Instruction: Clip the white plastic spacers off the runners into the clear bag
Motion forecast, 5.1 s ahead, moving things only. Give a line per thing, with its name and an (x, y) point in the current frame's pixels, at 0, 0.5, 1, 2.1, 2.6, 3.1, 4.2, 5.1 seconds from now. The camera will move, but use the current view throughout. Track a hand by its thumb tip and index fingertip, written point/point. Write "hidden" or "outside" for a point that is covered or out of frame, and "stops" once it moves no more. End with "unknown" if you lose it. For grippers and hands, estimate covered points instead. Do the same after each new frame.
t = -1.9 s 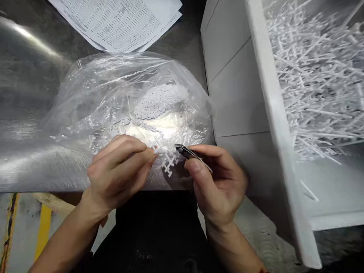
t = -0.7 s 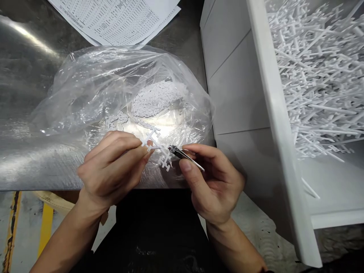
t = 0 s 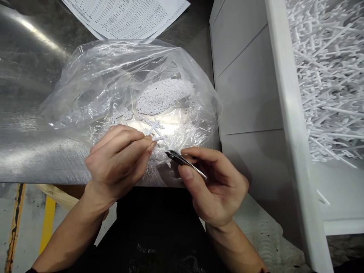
metal nail clipper: (181, 160) (180, 156) (194, 152) (192, 147) (195, 142) (184, 153) (186, 144) (191, 153)
white plastic runner: (158, 139) (160, 139) (155, 139) (174, 155) (175, 152) (174, 154) (174, 150) (165, 142)
left hand: (151, 139)/(150, 151) (148, 139)/(152, 151) (145, 138)/(153, 140) (157, 158)/(170, 160) (157, 152)/(168, 154) (158, 152)/(169, 156) (163, 151)/(168, 152) (153, 141)/(157, 148)
right hand: (175, 166)/(183, 152) (175, 159)/(179, 150) (189, 156)/(193, 145) (186, 151)/(192, 142) (190, 145)/(195, 139) (176, 157)/(183, 145) (177, 142)/(178, 142) (186, 156)/(187, 145)

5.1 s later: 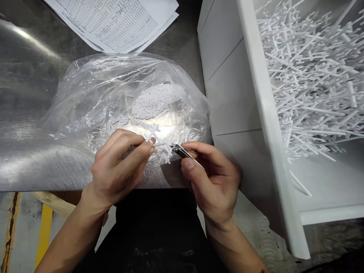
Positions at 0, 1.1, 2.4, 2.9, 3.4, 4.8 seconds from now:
metal nail clipper: (184, 154) (180, 160) (189, 154) (192, 155) (176, 155) (169, 148)
white plastic runner: (160, 144) (159, 140) (150, 149) (12, 231) hidden hidden
clear plastic bag of spacers: (131, 108) (131, 108) (131, 108) (131, 108) (131, 108) (128, 118)
left hand: (148, 144)/(152, 151) (145, 143)/(154, 150) (142, 147)/(145, 153) (37, 221)/(37, 216) (68, 206)/(68, 197) (66, 115)/(62, 88)
right hand: (179, 157)/(180, 147) (173, 164)/(175, 151) (189, 156)/(187, 148) (194, 161)/(198, 149) (172, 159)/(177, 146) (168, 145)/(164, 135)

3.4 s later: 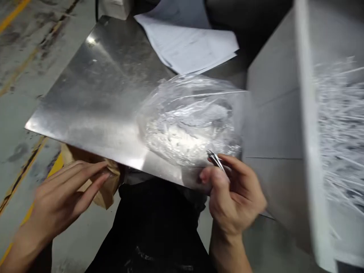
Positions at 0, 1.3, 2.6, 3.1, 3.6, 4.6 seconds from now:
metal nail clipper: (217, 162) (221, 152) (182, 152) (282, 77) (299, 100) (184, 147)
clear plastic bag of spacers: (193, 121) (194, 119) (193, 116) (254, 40) (242, 44) (201, 112)
left hand: (110, 172)/(113, 164) (154, 103)/(151, 84) (148, 125)/(142, 94) (220, 26)/(199, 24) (214, 14)/(180, 24) (194, 67)/(190, 49)
right hand: (213, 163)/(219, 154) (218, 150)/(223, 140) (179, 150)/(177, 146) (280, 63)/(270, 63) (283, 71)/(257, 87) (181, 145)/(177, 145)

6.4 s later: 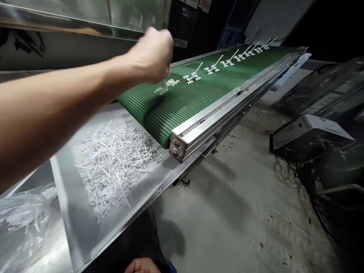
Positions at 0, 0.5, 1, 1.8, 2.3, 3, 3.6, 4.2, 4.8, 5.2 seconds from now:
metal nail clipper: outside outside outside (45, 235) (41, 228) (33, 241) (37, 240) (33, 240) (26, 246) (33, 236)
white plastic runner: (167, 85) outside outside (57, 252) (56, 243) (57, 248) (62, 247) (64, 243) (60, 247) (58, 240)
left hand: (203, 92)/(170, 91) outside outside (15, 272)/outside (8, 272)/(18, 269) (21, 265)/(23, 264) outside/(25, 265) (20, 268)/(27, 262) (19, 266)/(29, 261) (20, 262)/(26, 260)

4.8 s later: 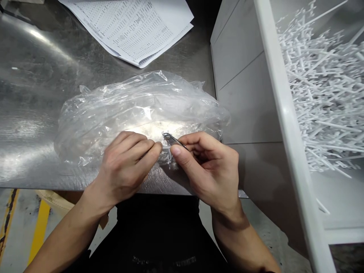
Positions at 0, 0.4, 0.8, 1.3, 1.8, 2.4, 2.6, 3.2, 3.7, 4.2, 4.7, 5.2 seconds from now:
metal nail clipper: (173, 141) (183, 137) (180, 147) (178, 146) (177, 144) (173, 149) (173, 150) (171, 151) (172, 150) (172, 150) (174, 148) (187, 141)
white plastic runner: (167, 150) (165, 143) (160, 139) (158, 136) stops
left hand: (153, 148)/(161, 151) (152, 144)/(158, 148) (148, 142)/(154, 144) (144, 138)/(152, 139) (145, 138)/(153, 137) (145, 136)/(154, 135) (144, 136)/(153, 135) (144, 135)/(154, 136) (145, 136)/(153, 136) (146, 137)/(155, 138) (145, 138)/(154, 137) (141, 137)/(152, 135)
right hand: (163, 148)/(174, 150) (177, 141)/(182, 147) (175, 149)/(181, 155) (172, 149)/(178, 152) (172, 147)/(176, 149) (167, 155)/(173, 155) (167, 155)/(173, 155) (166, 156)/(172, 157) (167, 156)/(172, 155) (168, 153)/(172, 154) (170, 150)/(173, 152) (180, 146)/(186, 142)

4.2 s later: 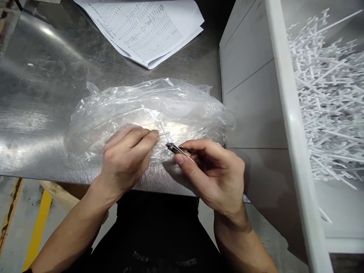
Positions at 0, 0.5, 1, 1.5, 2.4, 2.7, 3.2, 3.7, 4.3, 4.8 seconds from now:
metal nail clipper: (177, 150) (179, 149) (193, 143) (189, 140) (189, 140) (191, 140) (186, 143) (183, 144) (193, 148) (189, 150)
white plastic runner: (163, 133) (164, 133) (163, 134) (172, 149) (174, 151) (175, 150) (172, 148) (172, 148) (169, 142) (166, 139)
left hand: (152, 137)/(160, 138) (150, 137)/(160, 137) (147, 136)/(157, 134) (153, 143)/(163, 152) (153, 144)/(166, 152) (155, 144)/(165, 153) (153, 143)/(164, 150) (157, 145)/(166, 149) (156, 140)/(163, 148) (155, 140)/(160, 146)
right hand: (173, 154)/(177, 154) (175, 150)/(178, 153) (186, 147)/(192, 144) (181, 146)/(189, 140) (183, 145)/(189, 140) (184, 141)/(187, 140) (180, 148)/(187, 144) (177, 147)/(184, 144) (188, 150)/(195, 148) (184, 152)/(189, 149)

